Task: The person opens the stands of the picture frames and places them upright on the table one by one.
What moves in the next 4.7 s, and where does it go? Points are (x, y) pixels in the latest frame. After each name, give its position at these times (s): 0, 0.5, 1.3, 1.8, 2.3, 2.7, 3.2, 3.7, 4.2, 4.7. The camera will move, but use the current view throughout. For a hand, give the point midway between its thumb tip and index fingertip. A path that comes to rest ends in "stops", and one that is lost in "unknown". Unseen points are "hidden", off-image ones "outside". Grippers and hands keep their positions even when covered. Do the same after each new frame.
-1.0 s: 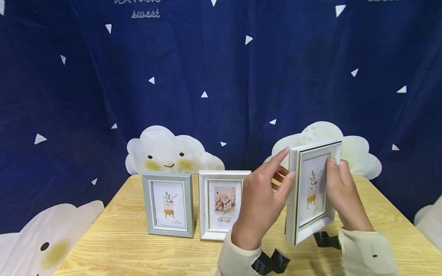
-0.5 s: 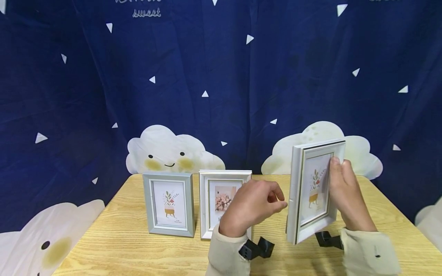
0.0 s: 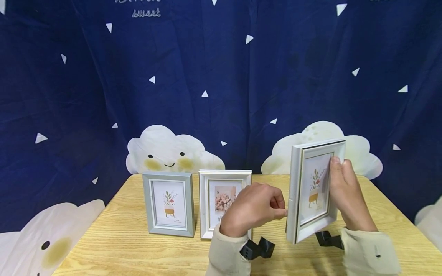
white picture frame with potted plant print: (316, 189) (316, 189) (314, 190) (314, 190) (307, 194) (304, 200) (300, 206) (297, 208) stops
left hand: (285, 212) (280, 208) (273, 189) (274, 185) (277, 188) (277, 196) (274, 207) (276, 213) (274, 216) (270, 216)
right hand: (332, 163) (331, 162) (329, 161) (329, 163) (322, 165) (315, 169) (309, 172) (306, 175) (305, 176) (302, 177)

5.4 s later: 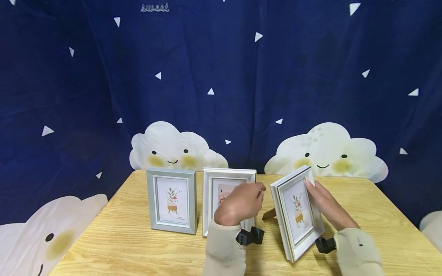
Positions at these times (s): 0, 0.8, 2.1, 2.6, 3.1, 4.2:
left hand: (265, 195) (260, 187) (294, 201) (292, 200) (289, 193) (283, 184)
right hand: (307, 179) (308, 182) (317, 170) (315, 171) (318, 170) (318, 177)

